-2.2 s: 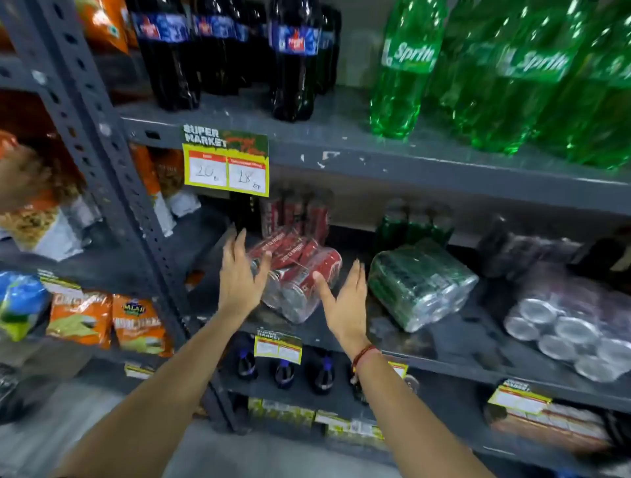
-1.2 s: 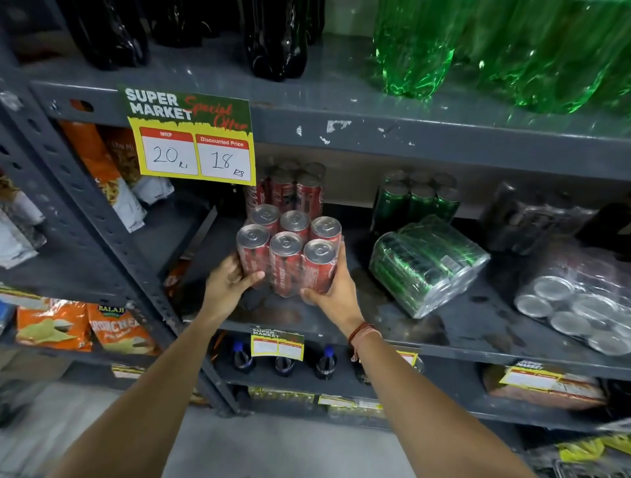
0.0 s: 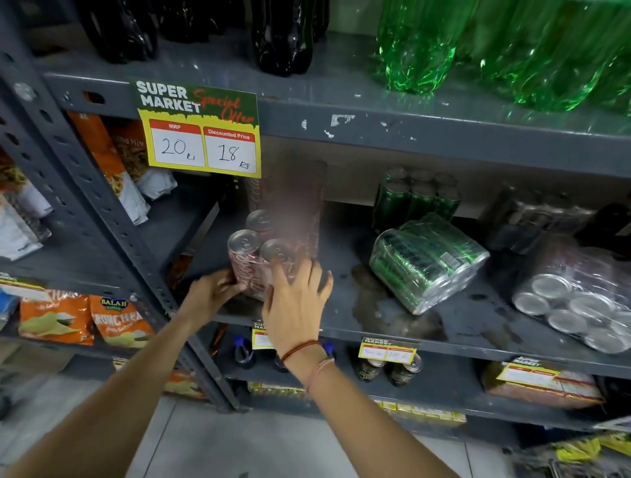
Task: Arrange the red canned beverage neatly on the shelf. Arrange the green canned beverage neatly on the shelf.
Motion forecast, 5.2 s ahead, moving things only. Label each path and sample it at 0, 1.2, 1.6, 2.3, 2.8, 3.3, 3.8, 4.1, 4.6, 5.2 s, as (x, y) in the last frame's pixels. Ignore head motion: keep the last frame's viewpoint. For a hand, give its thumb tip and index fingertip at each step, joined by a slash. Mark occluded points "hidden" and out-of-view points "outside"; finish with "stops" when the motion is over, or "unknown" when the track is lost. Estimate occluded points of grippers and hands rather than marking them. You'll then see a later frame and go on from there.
six-pack of green cans: (428, 262) (428, 262) (436, 260) (423, 262) (435, 255) (450, 258) (449, 263) (449, 266) (439, 260) (433, 257)
left hand: (245, 289)/(247, 277) (246, 288)/(234, 267) (324, 284)/(319, 274) (431, 251)/(411, 252) (422, 275)/(402, 232) (451, 300)/(425, 277) (441, 246)/(415, 249) (414, 234)/(409, 244) (452, 255)/(400, 255) (411, 236)/(387, 236)
right hand: (271, 292)/(277, 260) (300, 276)/(319, 253) (398, 235)/(409, 224) (456, 244)/(469, 241) (456, 299)/(474, 273) (498, 221)/(489, 216) (506, 279)/(489, 262) (492, 283)/(477, 274) (474, 240)/(472, 238) (510, 268)/(516, 254)

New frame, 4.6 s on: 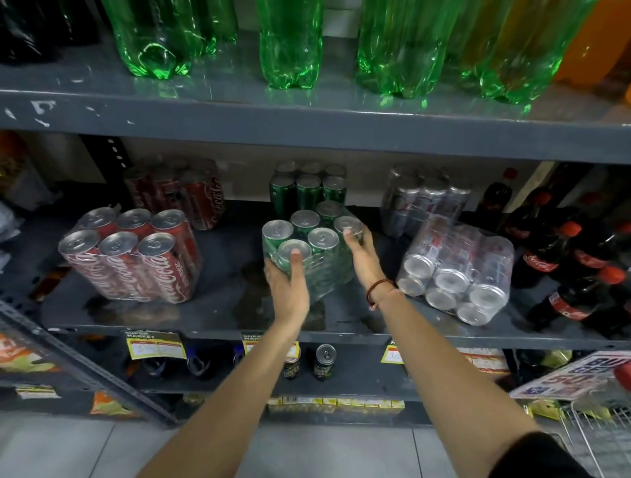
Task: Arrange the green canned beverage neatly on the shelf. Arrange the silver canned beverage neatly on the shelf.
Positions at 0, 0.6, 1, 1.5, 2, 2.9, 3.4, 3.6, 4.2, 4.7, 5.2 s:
six-pack of silver Diet Coke cans: (456, 269) (456, 269) (454, 266) (449, 263) (441, 266) (453, 263) (447, 259) (449, 261) (445, 261) (447, 280) (449, 280)
left hand: (298, 243)/(271, 248) (276, 228)/(265, 231) (431, 250)/(413, 229) (424, 277)/(418, 247) (413, 293)/(392, 261) (425, 229)/(444, 251) (491, 313)/(441, 283) (474, 309)/(427, 269) (434, 303)/(407, 268) (428, 332)/(408, 292) (435, 339)/(412, 298)
right hand: (339, 227)/(351, 226) (367, 252)/(379, 238) (491, 263)/(505, 275) (480, 286)/(490, 275) (504, 280)/(515, 267) (483, 289)/(490, 280) (521, 230)/(499, 230) (516, 247)/(503, 250) (462, 306)/(490, 281) (476, 331)/(501, 300) (479, 337)/(502, 302)

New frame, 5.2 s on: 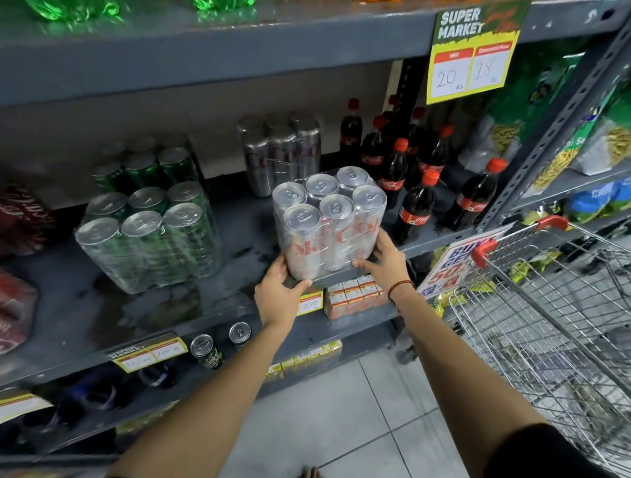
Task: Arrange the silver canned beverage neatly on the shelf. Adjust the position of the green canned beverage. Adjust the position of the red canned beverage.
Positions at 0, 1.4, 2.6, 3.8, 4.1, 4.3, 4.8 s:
six-pack of red Coca-Cola cans: (15, 310) (15, 310) (15, 310) (50, 275) (59, 283) (60, 292) (59, 292)
six-pack of green cans: (150, 237) (160, 237) (167, 269) (147, 272) stops
six-pack of silver Diet Coke cans: (328, 223) (353, 217) stops
left hand: (313, 283)/(286, 252) (124, 270)/(115, 256) (139, 334)/(111, 302) outside outside outside outside
right hand: (354, 267)/(367, 229) (178, 274)/(208, 228) (201, 313)/(229, 270) outside/(3, 320) outside/(6, 329) outside/(16, 333) outside/(22, 333)

